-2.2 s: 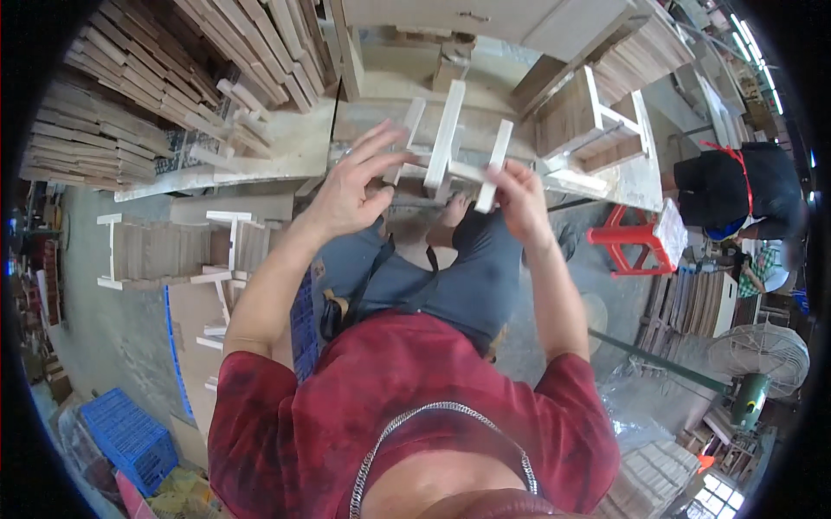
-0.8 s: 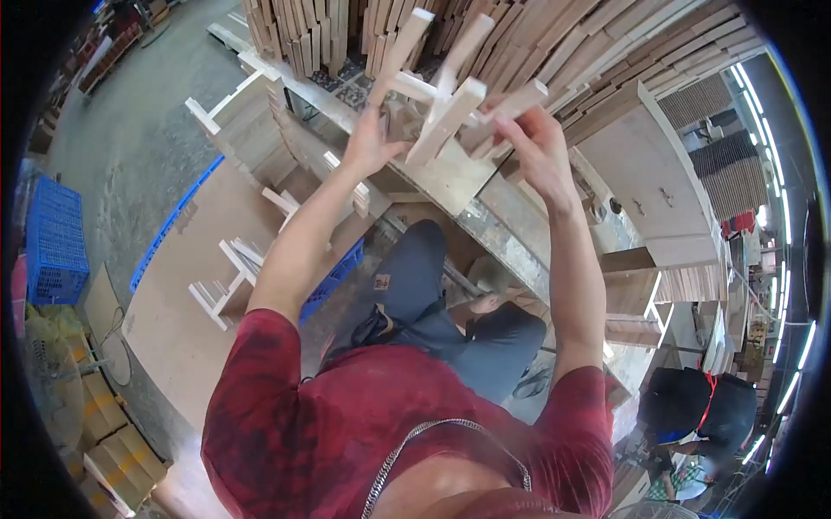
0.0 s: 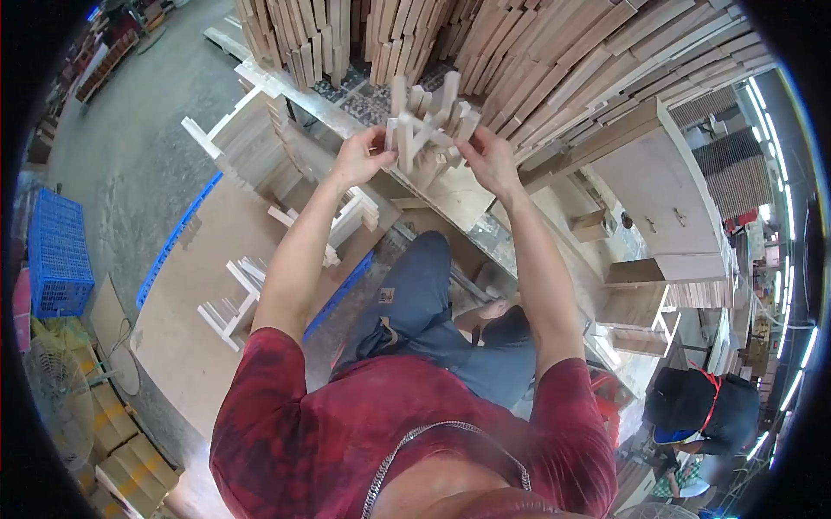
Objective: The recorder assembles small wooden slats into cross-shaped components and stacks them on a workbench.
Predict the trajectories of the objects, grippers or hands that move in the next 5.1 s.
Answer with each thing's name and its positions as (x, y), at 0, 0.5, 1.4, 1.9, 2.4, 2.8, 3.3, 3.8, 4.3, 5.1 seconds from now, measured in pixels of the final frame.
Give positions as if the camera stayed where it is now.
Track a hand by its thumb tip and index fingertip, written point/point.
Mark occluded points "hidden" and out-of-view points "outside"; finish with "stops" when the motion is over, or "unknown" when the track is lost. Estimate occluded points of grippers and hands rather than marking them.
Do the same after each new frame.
H-shaped wooden frame: hidden hidden hidden (233, 308) (221, 299) (459, 322) (518, 335) (514, 327) (520, 318) (461, 96)
H-shaped wooden frame: hidden hidden (661, 319) (666, 325) (653, 345) (515, 312) (511, 323) (506, 317) (513, 302) (466, 92)
left hand: (394, 159)/(391, 134) (411, 163)/(388, 137) (244, 270)/(223, 243) (245, 296)/(239, 287) (223, 303)/(219, 296) (431, 342)/(432, 321) (501, 339)/(493, 332) (502, 334)/(505, 319) (509, 324)/(520, 306) (415, 159)/(391, 124)
right hand: (460, 139)/(465, 139) (422, 178)/(455, 153) (660, 345)/(672, 337) (664, 338)/(670, 334) (646, 353)/(652, 346) (511, 335)/(512, 328) (503, 348)/(507, 331) (506, 342)/(507, 325) (510, 323)/(514, 306) (510, 116)/(511, 110)

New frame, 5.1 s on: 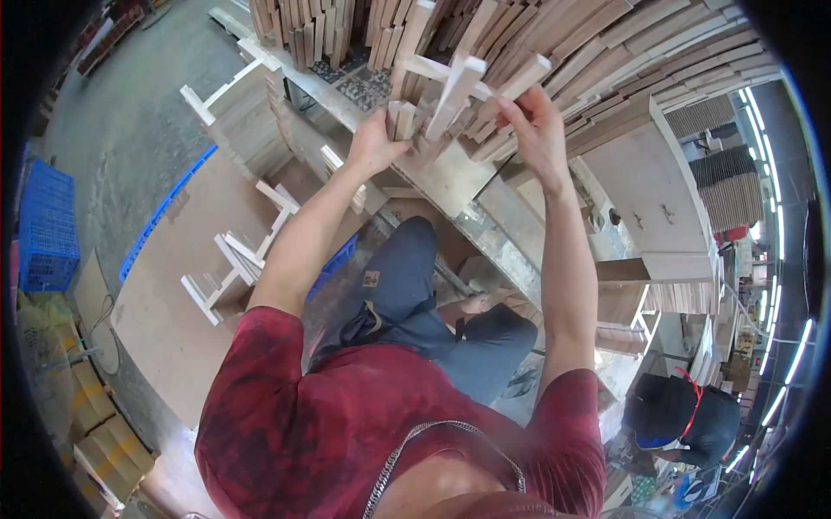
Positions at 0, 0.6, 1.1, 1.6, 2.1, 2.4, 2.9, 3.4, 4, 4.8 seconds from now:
H-shaped wooden frame: (454, 79) (440, 105) hidden hidden hidden hidden hidden hidden hidden hidden
H-shaped wooden frame: (460, 75) (435, 99) hidden hidden hidden hidden hidden hidden hidden hidden
H-shaped wooden frame: (218, 288) (218, 288) (218, 288) (218, 288) (218, 288) (218, 288) (206, 296) (330, 286) (503, 331) (525, 329)
H-shaped wooden frame: hidden hidden hidden hidden (634, 312) (655, 333) (521, 297) (479, 279) (490, 312) (502, 309)
left hand: (405, 142)/(384, 107) (399, 148)/(390, 118) (413, 159)/(384, 116) (403, 141)/(383, 113) (332, 165)/(299, 138) (231, 247)/(209, 230) (215, 297)/(209, 291) (299, 294)/(301, 283) (481, 327)/(475, 323) (500, 331)/(504, 317)
right hand: (502, 101)/(503, 96) (471, 123)/(478, 121) (454, 157)/(463, 136) (594, 301)/(603, 293) (633, 328)/(641, 320) (639, 344)/(644, 344) (524, 297)/(526, 296) (473, 302)/(479, 299) (477, 338)/(487, 319) (501, 329)/(502, 319)

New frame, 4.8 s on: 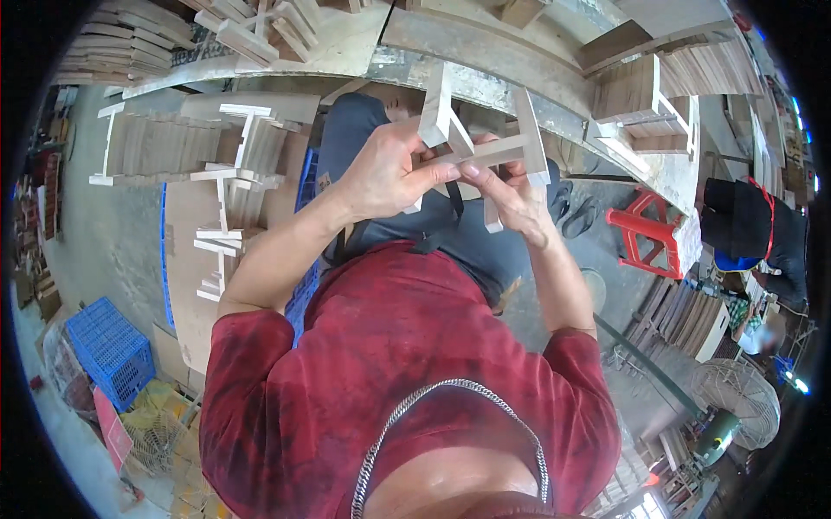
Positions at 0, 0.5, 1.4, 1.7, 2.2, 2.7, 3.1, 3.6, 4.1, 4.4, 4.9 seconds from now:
H-shaped wooden frame: (478, 156) (421, 138) outside outside outside outside outside outside outside outside hidden
H-shaped wooden frame: (460, 143) (401, 126) outside outside outside outside outside outside outside outside hidden
left hand: (457, 172)/(458, 151) (397, 154)/(398, 122) (283, 54)/(253, 41) (282, 58)/(255, 41) (281, 55)/(253, 39) (289, 54)/(256, 37) (288, 52)/(258, 34) (293, 51)/(261, 31) (229, 20)/(248, 11) outside (246, 50)/(237, 41)
right hand: (466, 169)/(470, 155) (445, 152)/(450, 116) outside outside outside outside outside outside outside outside outside

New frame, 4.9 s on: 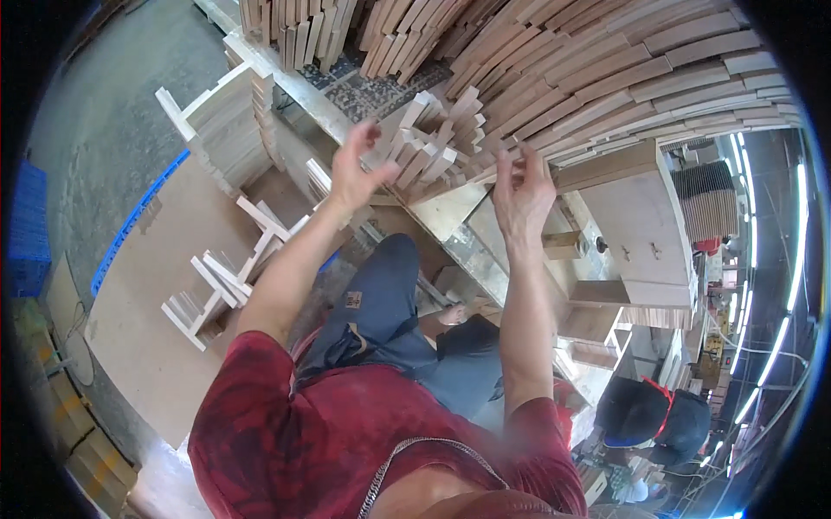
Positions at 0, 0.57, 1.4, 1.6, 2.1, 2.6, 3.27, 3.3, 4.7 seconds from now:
short stack of nested wooden crosses: (432, 144) (449, 131) (458, 138) (444, 145) (439, 140) (445, 137) (436, 131) (440, 129) outside
left hand: (393, 150)/(378, 121) (430, 175)/(398, 130) (421, 181)/(403, 128) (417, 186)/(397, 133) (418, 180)/(395, 131) (413, 172)/(393, 127) (408, 173)/(397, 136) (410, 174)/(403, 140) (287, 60)/outside
right hand: (499, 153)/(513, 150) (491, 143)/(498, 135) (408, 119)/(438, 152) (391, 130)/(427, 151) (479, 181)/(499, 163) (414, 181)/(470, 163) (407, 181)/(453, 162) (407, 180)/(454, 161) unknown

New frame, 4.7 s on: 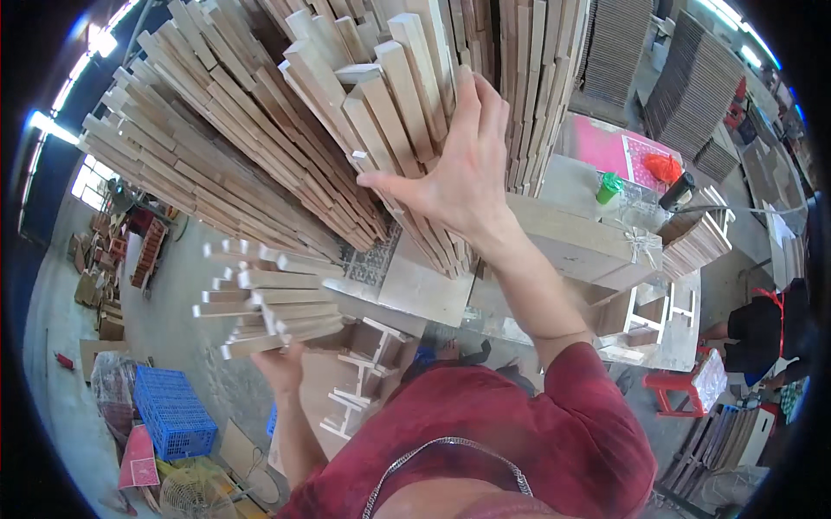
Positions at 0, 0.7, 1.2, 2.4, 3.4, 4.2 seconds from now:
short stack of nested wooden crosses: (269, 298) (117, 189) outside (361, 4) (340, 21) (354, 18)
left hand: (299, 335)/(268, 314) (112, 268)/(101, 240) outside outside outside outside
right hand: (378, 171)/(470, 72) (381, 142)/(455, 74) (388, 142)/(463, 74) (389, 149)/(465, 77) (381, 146)/(454, 78) (381, 151)/(455, 81)

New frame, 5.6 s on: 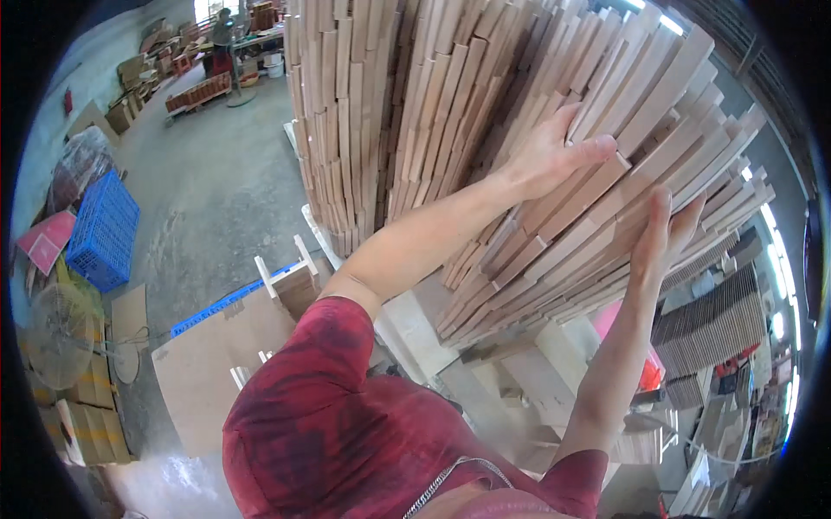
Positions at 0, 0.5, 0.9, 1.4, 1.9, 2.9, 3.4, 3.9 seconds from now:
short stack of nested wooden crosses: (656, 123) (605, 169) (590, 168) hidden hidden hidden hidden hidden
tall column of nested wooden crosses: (571, 240) (571, 240) (571, 240) (571, 240) (571, 240) (579, 272) (545, 254) (593, 259)
left hand: (614, 147)/(590, 114) (552, 115)/(563, 108) (597, 184)/(572, 125) (534, 151)/(508, 99) (412, 254)/(407, 240) (436, 302)/(433, 327) (440, 298)/(464, 306) (450, 299)/(460, 319)
right hand: (657, 181)/(692, 165) (633, 173)/(693, 160) (644, 163)/(668, 157) (606, 221)/(668, 224) (598, 462)/(592, 458) (607, 363)/(602, 368) (568, 280)/(628, 233) (602, 268)/(646, 244)

